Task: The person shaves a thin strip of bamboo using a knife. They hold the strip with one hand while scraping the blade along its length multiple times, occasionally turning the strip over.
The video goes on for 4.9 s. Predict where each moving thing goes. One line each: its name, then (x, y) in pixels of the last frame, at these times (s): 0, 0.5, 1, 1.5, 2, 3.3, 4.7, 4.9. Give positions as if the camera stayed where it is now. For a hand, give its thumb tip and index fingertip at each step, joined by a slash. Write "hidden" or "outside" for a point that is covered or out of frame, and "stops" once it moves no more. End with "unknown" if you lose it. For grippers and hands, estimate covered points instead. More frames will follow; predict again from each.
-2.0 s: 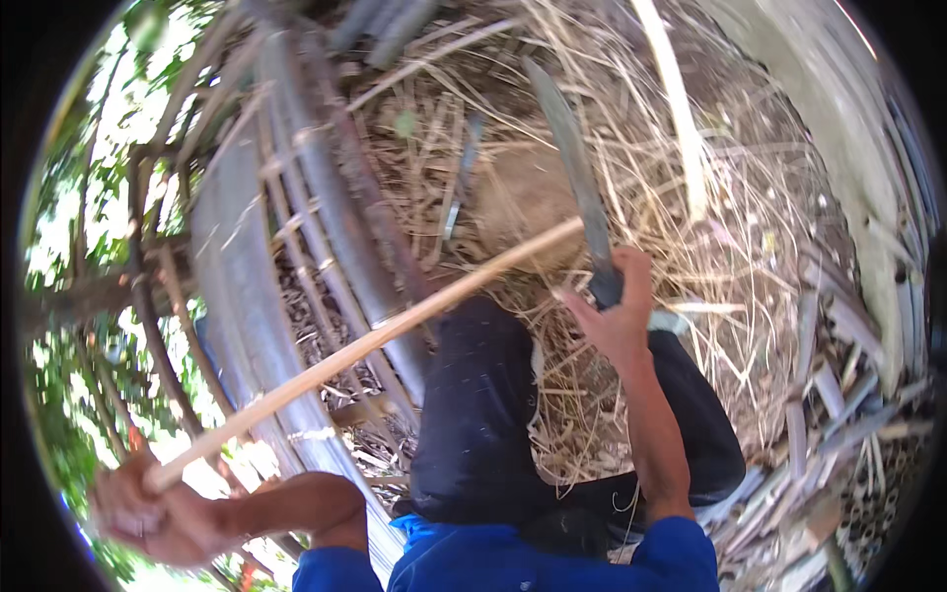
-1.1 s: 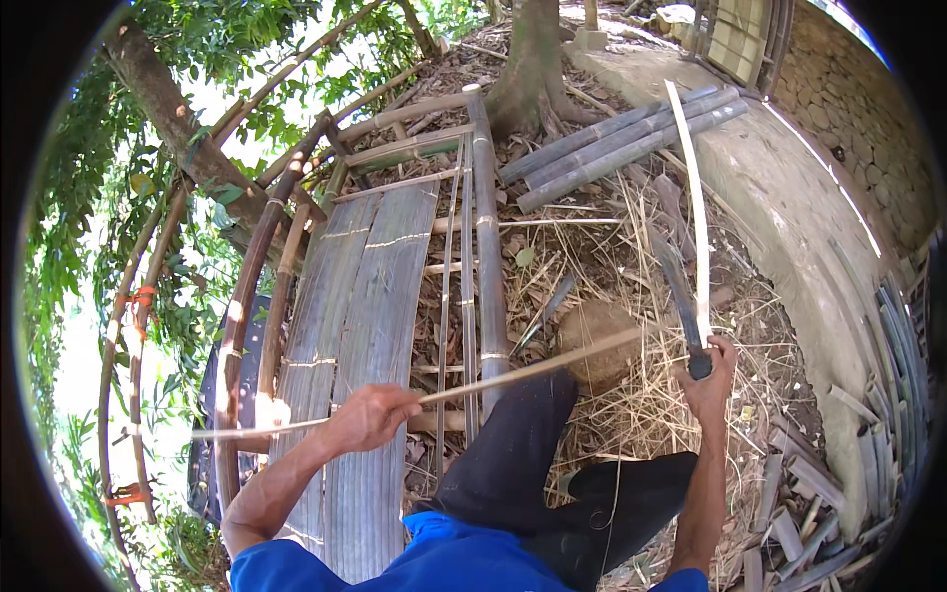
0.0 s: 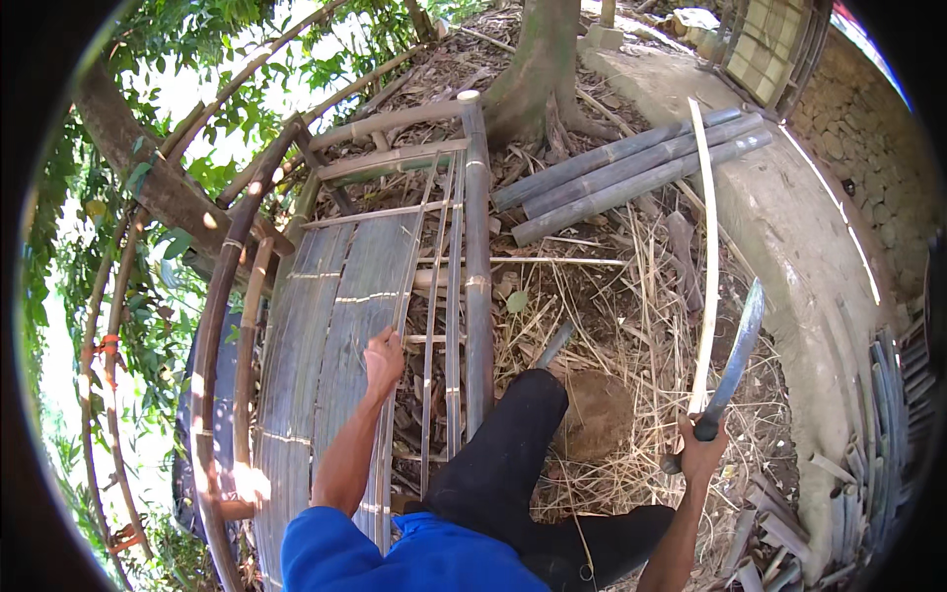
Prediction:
machete with black handle: (735, 366) (712, 375) (716, 392) (700, 395) (675, 417) (639, 396) (824, 357) (806, 369)
thin bamboo strip: (400, 333) (402, 338) (414, 340) (400, 341) (385, 310) (385, 310) (423, 388) (423, 383)
narrow gray bamboo slat: (429, 333) (429, 333) (429, 333) (429, 333) (429, 333) (429, 333) (432, 383) (433, 383)
round wooden chopping block: (595, 414) (595, 414) (595, 414) (595, 414) (595, 414) (599, 363) stops
left hand: (394, 331)/(397, 331) (395, 337)/(399, 336) (414, 337)/(421, 340) (412, 301)/(418, 310) (562, 320)/(558, 311) (572, 358)/(562, 355) (419, 463)/(407, 450) (424, 463)/(410, 445)
right hand: (683, 419)/(695, 419) (654, 433)/(666, 434) (662, 438)/(669, 443) (653, 443)/(663, 448) (639, 437)/(641, 446) (609, 405)/(610, 422) (792, 393)/(795, 397) (770, 409)/(771, 414)

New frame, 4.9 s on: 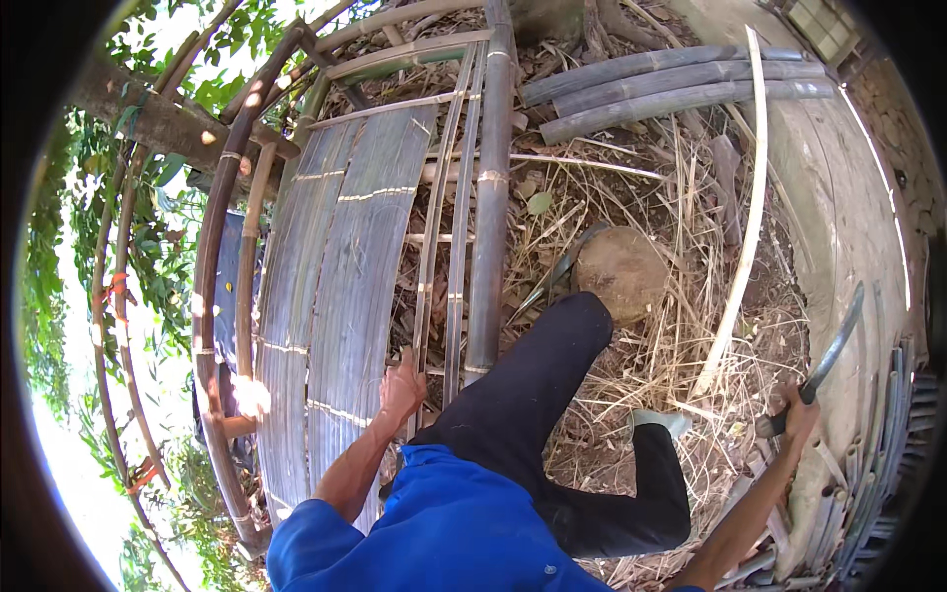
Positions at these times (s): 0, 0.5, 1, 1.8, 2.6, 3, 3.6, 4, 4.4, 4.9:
machete with black handle: (836, 348) (820, 345) (734, 351) (768, 267) (747, 333) (609, 322) (563, 337) (440, 308) (590, 329) (562, 306)
thin bamboo strip: hidden hidden (393, 285) (393, 230) (469, 323) (424, 281) (434, 347) (442, 363) (461, 340) (474, 308)
left hand: (419, 376)/(407, 356) (433, 372)/(428, 365) (388, 378)/(379, 359) (308, 333)/(313, 311) (319, 319)/(344, 303) (146, 251)/(183, 271) (195, 416)/(269, 386) (202, 448)/(274, 407) (193, 422)/(269, 400) (167, 391)/(245, 393)
right hand: (792, 379)/(792, 384) (776, 377)/(778, 379) (731, 409)/(744, 406) (705, 325)/(710, 338) (678, 331)/(687, 343) (600, 384)/(624, 369) (550, 386)/(576, 369) (503, 403)/(521, 404) (582, 364)/(591, 365) (564, 356)/(576, 357)

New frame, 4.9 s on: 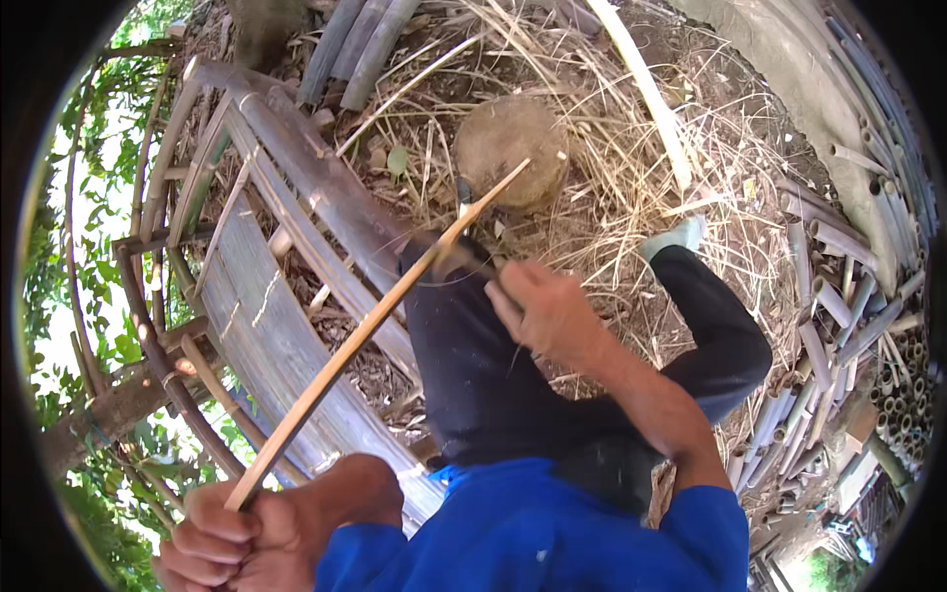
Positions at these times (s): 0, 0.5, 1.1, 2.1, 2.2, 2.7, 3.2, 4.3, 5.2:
machete with black handle: (451, 255) (508, 218) (505, 197) (506, 239) (463, 258) (515, 215) (509, 257) (445, 257) (531, 230)
thin bamboo strip: (326, 377) (332, 354) (292, 397) (337, 396) (335, 395) (333, 370) (300, 394) (318, 367) (296, 420)
left hand: outside (155, 588)/(181, 580) outside/(187, 587) outside outside outside outside/(170, 591) outside/(189, 579) outside
right hand: (497, 296)/(510, 285) (526, 240)/(534, 232) (541, 278)/(560, 269) (511, 283)/(525, 281) (501, 293)/(513, 289) (536, 245)/(541, 237) (520, 276)/(529, 267) (502, 271)/(513, 260) (555, 282)/(569, 272)

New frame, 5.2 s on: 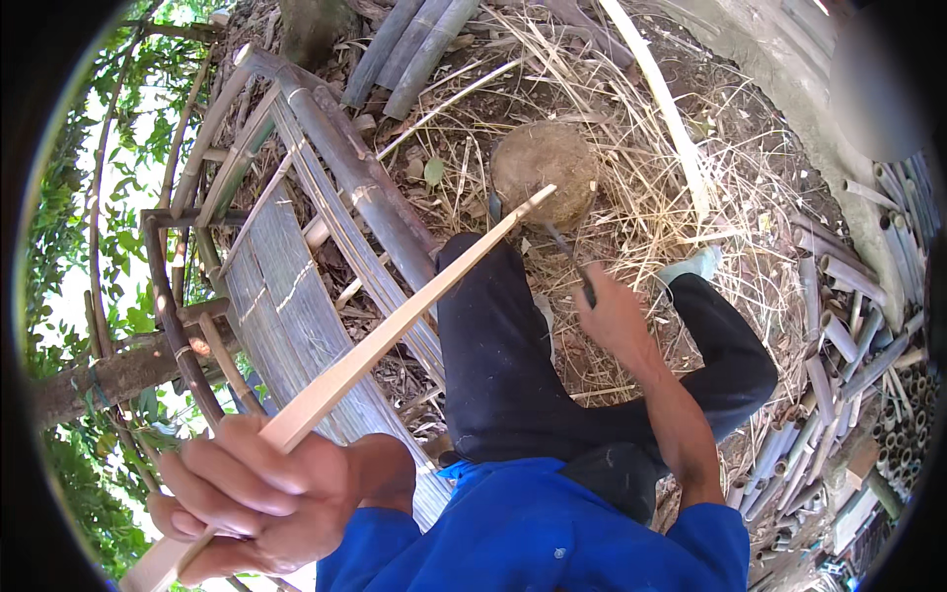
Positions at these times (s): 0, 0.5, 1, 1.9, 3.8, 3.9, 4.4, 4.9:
machete with black handle: (559, 241) (337, 377) (422, 299) (595, 247) (559, 195) (558, 179) (489, 203) (585, 186)
thin bamboo strip: (348, 370) (387, 363) (382, 373) (410, 271) hidden (433, 272) (429, 277) (428, 207)
left hand: (193, 589)/(206, 538) outside/(243, 567) outside/(240, 581) (179, 443)/(218, 384) unknown
right hand: (578, 291)/(592, 282) (489, 387)/(487, 368) (509, 329)/(512, 324) (586, 257)/(602, 252) (573, 228)/(590, 225) (575, 227)/(591, 220) (548, 272)/(558, 247) (611, 260)/(628, 244)

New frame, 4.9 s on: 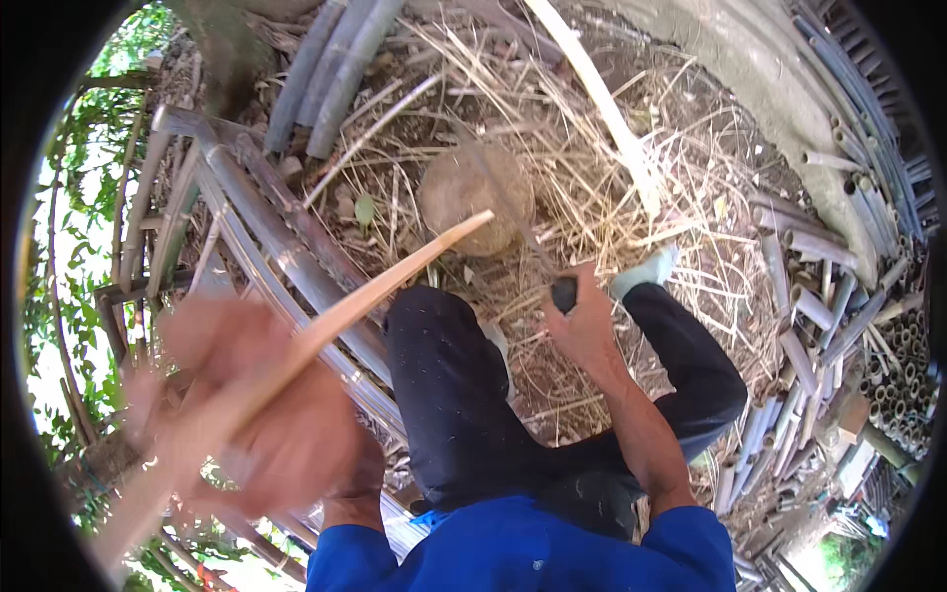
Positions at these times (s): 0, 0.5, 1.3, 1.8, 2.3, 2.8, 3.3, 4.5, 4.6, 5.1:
machete with black handle: (513, 215) (688, 156) (470, 288) (738, 86) (550, 245) (472, 403) (607, 201) (738, 192) (675, 197) (791, 585)
thin bamboo strip: (303, 348) outside (538, 220) (578, 288) (542, 304) (527, 300) (519, 351) (549, 418) (524, 401) (463, 338)
left hand: (192, 434)/(208, 424) (262, 124)/(285, 86) (484, 401)/(486, 361) (453, 476)/(468, 460) (476, 482)/(488, 445) (480, 455)/(482, 417) (460, 477)/(472, 449) (475, 503)/(484, 471) (490, 466)/(497, 432) (463, 418)/(458, 383)
right hand: (552, 293)/(569, 272) (672, 235)/(685, 268) (553, 365)/(612, 341) (752, 190)/(732, 203) (600, 326)/(635, 303) (528, 423)/(566, 393) (645, 268)/(662, 280) (664, 231)/(659, 236) (617, 243)/(609, 249) unknown

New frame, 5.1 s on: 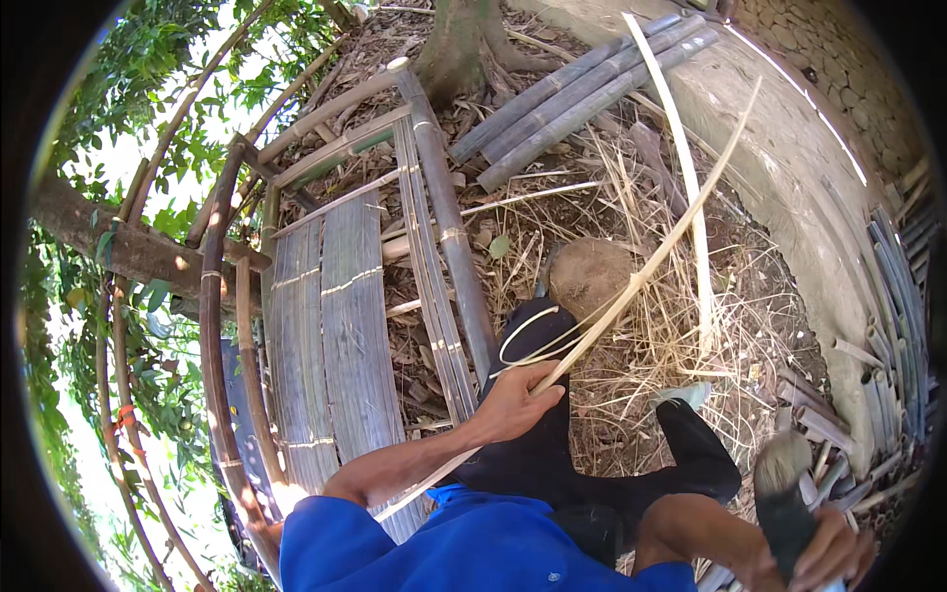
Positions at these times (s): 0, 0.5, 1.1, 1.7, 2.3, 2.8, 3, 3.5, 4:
machete with black handle: (799, 548) (869, 509) (649, 309) (668, 306) (770, 384) (613, 346) (609, 346) (621, 332) hidden
thin bamboo strip: (592, 334) (609, 323) (633, 320) (631, 340) (617, 377) (632, 342) (629, 340) (612, 353) (602, 418)
left hand: (563, 390)/(565, 369) (557, 388)/(561, 369) (567, 400)/(577, 378) (539, 426)/(551, 409) (469, 461)/(474, 457) (581, 405)/(585, 384) (569, 411)/(576, 393) (532, 437)/(537, 418) (453, 489)/(460, 476)

